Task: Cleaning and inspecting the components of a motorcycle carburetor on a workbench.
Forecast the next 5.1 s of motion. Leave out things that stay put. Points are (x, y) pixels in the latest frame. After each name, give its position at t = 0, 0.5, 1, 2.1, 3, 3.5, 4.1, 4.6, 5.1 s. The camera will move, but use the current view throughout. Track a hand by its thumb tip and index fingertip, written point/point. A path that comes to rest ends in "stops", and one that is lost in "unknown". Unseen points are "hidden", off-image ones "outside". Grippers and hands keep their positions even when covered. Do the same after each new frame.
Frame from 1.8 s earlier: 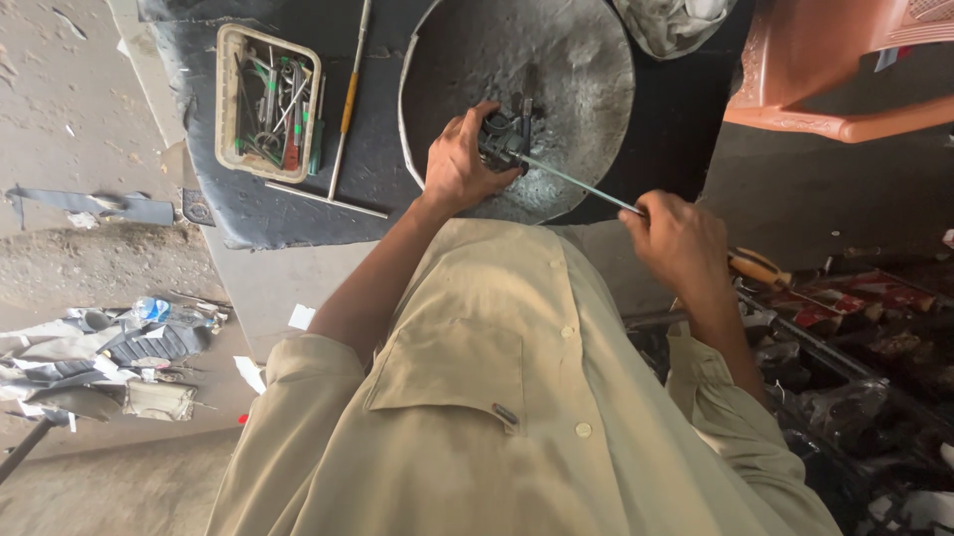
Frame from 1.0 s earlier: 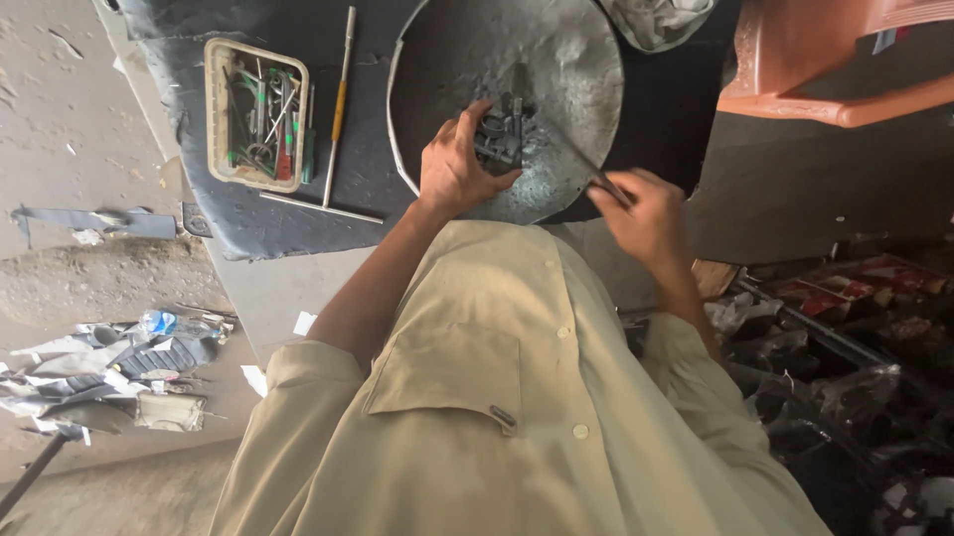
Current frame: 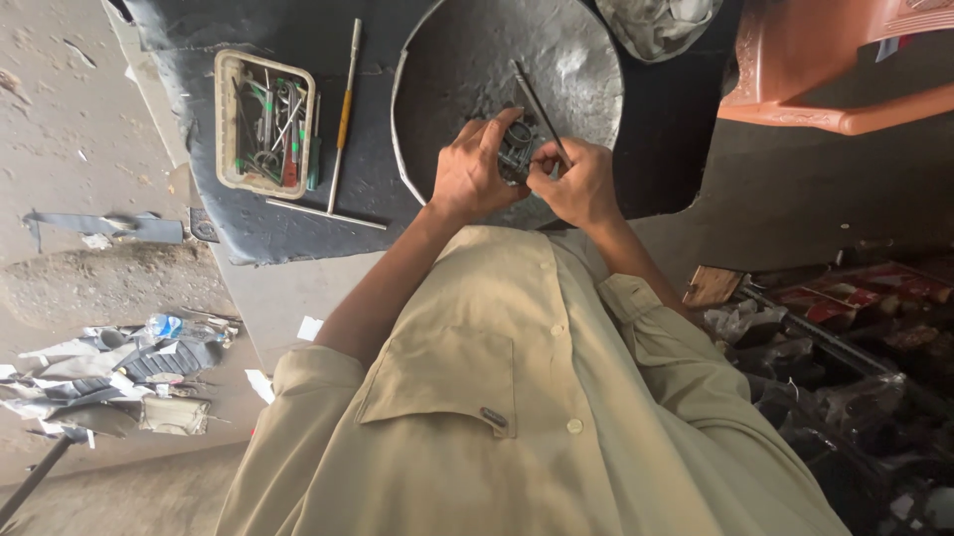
metal carburetor body with cream float: (516, 150) (474, 120) (433, 136) (472, 155) (473, 157) (486, 162) (487, 167) (492, 170) (496, 173)
long screwdriver with orange and black handle: (568, 162) (601, 143) (531, 148) (612, 257) (612, 261) (617, 261) (626, 250) (607, 257) (615, 253)
round metal carburetor float bowl: hidden (490, 121) (437, 135) (483, 160) (485, 160) (498, 166) (497, 172) (503, 175) (505, 179)
left hand: (528, 176)/(516, 110) (504, 148)/(459, 70) (465, 163)/(415, 99) (504, 173)/(462, 137) (505, 174)/(464, 139) (511, 171)/(481, 147) (513, 175)/(480, 155) (513, 177)/(488, 159) (515, 181)/(492, 165)
right hand: (532, 167)/(538, 160) (550, 161)/(551, 156) (512, 161)/(512, 159) (610, 262)/(609, 257) (609, 261)/(605, 258) (606, 260)/(600, 262) (610, 247)/(622, 241) (586, 256)/(602, 248) (590, 259)/(612, 260)

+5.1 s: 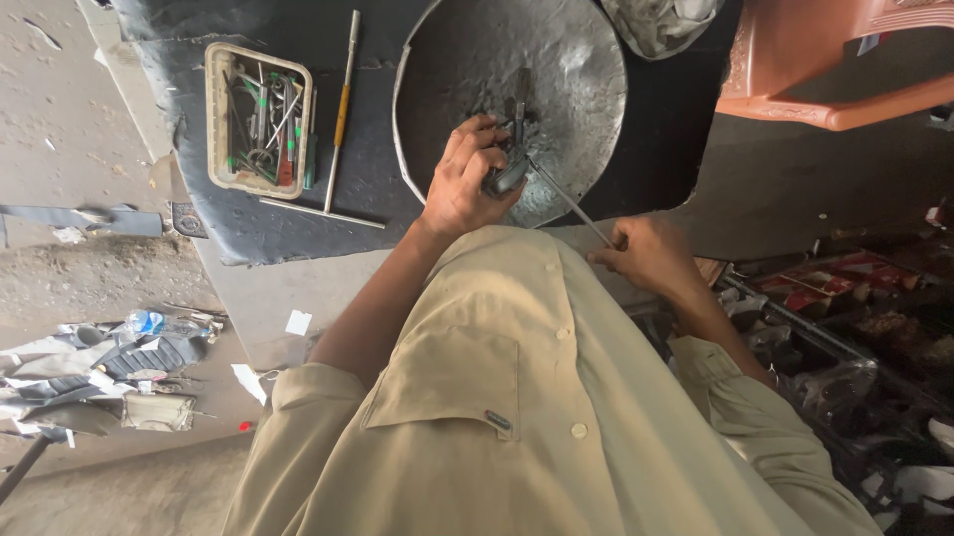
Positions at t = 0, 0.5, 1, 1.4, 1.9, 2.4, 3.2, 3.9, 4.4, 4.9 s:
metal carburetor body with cream float: (502, 170) (500, 172) (501, 172) (501, 170) (498, 175) (454, 160) (489, 167) stops
long screwdriver with orange and black handle: (619, 250) (616, 245) (613, 242) (610, 242) (621, 218) (629, 110) (628, 172) stops
round metal carburetor float bowl: (511, 176) (508, 177) (509, 176) (508, 175) (505, 179) (453, 149) (488, 149) stops
left hand: (521, 178)/(499, 161) (517, 177)/(495, 162) (515, 176)/(494, 162) (516, 176)/(495, 163) (518, 180)/(496, 162) (470, 158)/(445, 140) (495, 133)/(498, 155) (500, 135)/(493, 160) (500, 131)/(484, 156) (492, 127)/(482, 158)
right hand: (593, 256)/(614, 257) (597, 252)/(611, 238) (592, 250)/(606, 235) (591, 245)/(593, 241) (591, 211)/(598, 226) (610, 111)/(629, 119) (520, 153)/(520, 149) (520, 158)/(522, 154) (514, 151)/(511, 148) (513, 150)/(508, 149)

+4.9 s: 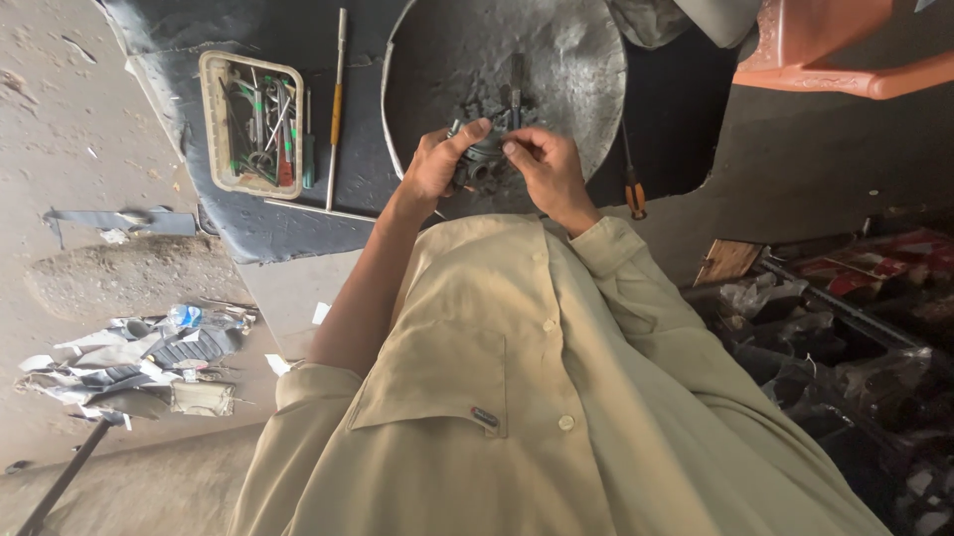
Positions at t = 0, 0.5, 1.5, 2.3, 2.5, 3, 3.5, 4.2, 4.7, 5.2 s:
metal carburetor body with cream float: (479, 159) (479, 150) (464, 143) (510, 119) (518, 119) (443, 147) (418, 169) (456, 160) (455, 153) (483, 187)
round metal carburetor float bowl: (480, 140) (479, 137) (459, 135) (504, 133) (513, 133) (503, 136) (478, 122) (497, 116) stops
left hand: (482, 124)/(476, 154) (486, 129)/(462, 134) (487, 151)/(460, 124) (508, 155)/(493, 110) (520, 154)/(502, 103) (449, 171)/(456, 120) (383, 143)/(441, 145) (411, 109)/(485, 135) (412, 109)/(477, 108) (439, 168)/(493, 148)
right hand: (507, 146)/(503, 144) (507, 137)/(504, 139) (514, 139)/(513, 124) (534, 133)/(500, 113) (544, 133)/(509, 119) (543, 115)/(500, 118) (494, 104)/(484, 107) (521, 159)/(517, 148) (550, 210)/(548, 193) (560, 161)/(561, 130)

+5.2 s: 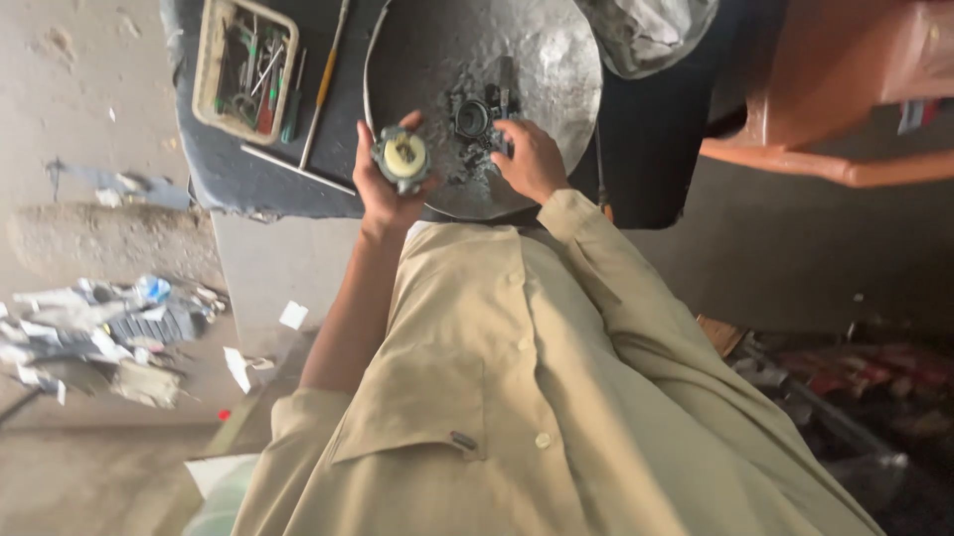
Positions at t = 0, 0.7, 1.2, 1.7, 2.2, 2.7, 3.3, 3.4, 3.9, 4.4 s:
metal carburetor body with cream float: (402, 158) (412, 248) (413, 221) (392, 196) (377, 184) (368, 175) (368, 167) stops
round metal carburetor float bowl: (471, 119) (464, 85) (476, 86) (476, 86) (479, 77) (485, 82) stops
left hand: (357, 127)/(418, 121) (360, 234)/(411, 209) (364, 195)/(420, 183) (346, 159)/(408, 164) (331, 137)/(395, 149) (322, 130)/(384, 140) (323, 125)/(386, 136) stops
right hand: (494, 156)/(497, 125) (460, 110)/(464, 60) (479, 134)/(486, 129) (467, 142)/(474, 140) (488, 83)/(489, 79) (469, 103)/(477, 101) (482, 131)/(489, 123) (477, 139)/(484, 133) (481, 140)/(487, 135) (482, 104)/(489, 103)

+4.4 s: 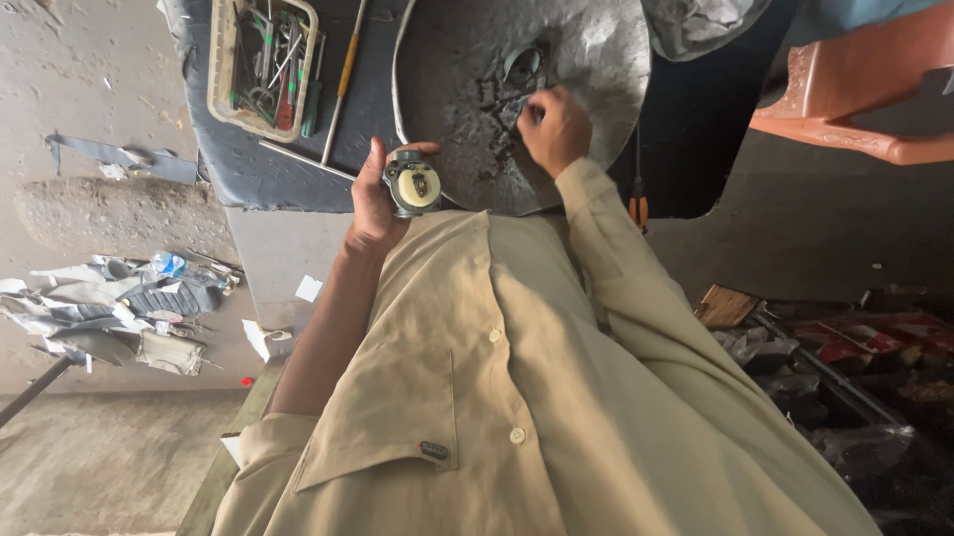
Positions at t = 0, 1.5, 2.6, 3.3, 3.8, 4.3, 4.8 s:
metal carburetor body with cream float: (414, 183) (548, 205) (529, 212) (507, 204) (463, 208) (445, 166) (466, 154)
long screwdriver with orange and black handle: (638, 177) (638, 177) (632, 203) (642, 190) (637, 191) (632, 192) (731, 181)
left hand: (369, 140)/(433, 150) (506, 179)/(548, 169) (492, 187)/(533, 187) (473, 185)/(505, 184) (427, 187)/(458, 184) (415, 134)/(448, 145) (459, 108)/(483, 130)
right hand: (525, 108)/(532, 107) (539, 242)/(557, 182) (622, 232)/(645, 225) (635, 217)/(649, 208) (598, 137)/(608, 122) (625, 137)/(631, 130) (620, 190)/(624, 188)

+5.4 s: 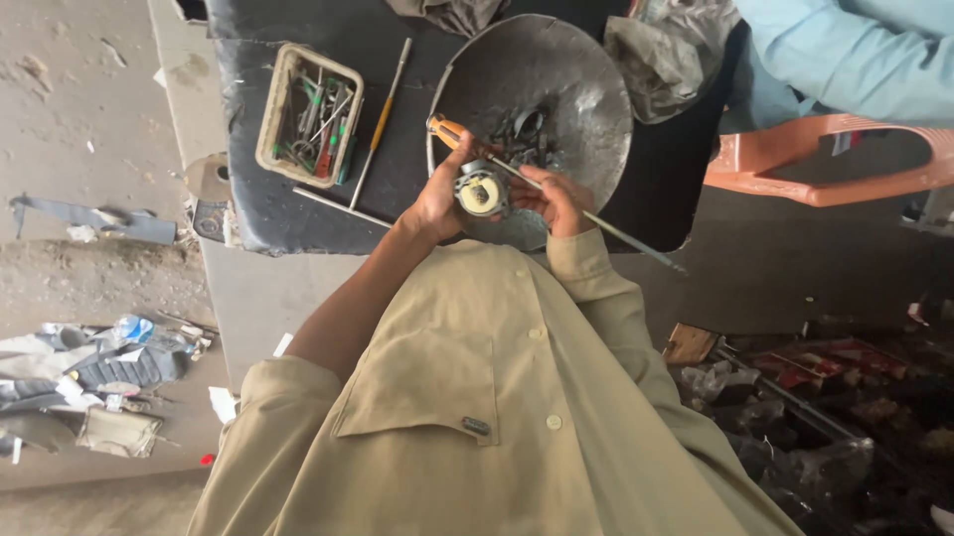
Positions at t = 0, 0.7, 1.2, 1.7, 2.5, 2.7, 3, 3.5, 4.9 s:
metal carburetor body with cream float: (480, 192) (458, 190) (457, 181) (470, 186) (512, 213) (506, 198) (483, 180) (483, 175) (526, 193)
long screwdriver with orange and black handle: (550, 195) (587, 185) (570, 195) (570, 191) (517, 168) (553, 162) (686, 198) (649, 195) (665, 297)
left hand: (462, 133)/(502, 154) (445, 127)/(474, 150) (434, 123)/(466, 143) (448, 127)/(479, 146) (505, 147)/(519, 153) (481, 128)/(518, 146) (451, 117)/(495, 151) (456, 125)/(487, 155) (559, 221)/(513, 164)
right hand: (553, 181)/(528, 170) (650, 227)/(652, 210) (599, 218)/(603, 198) (591, 210)/(594, 187) (522, 155)/(516, 136) (552, 148)/(548, 132) (697, 228)/(737, 200) (652, 289)/(647, 277) (761, 358)/(724, 338)

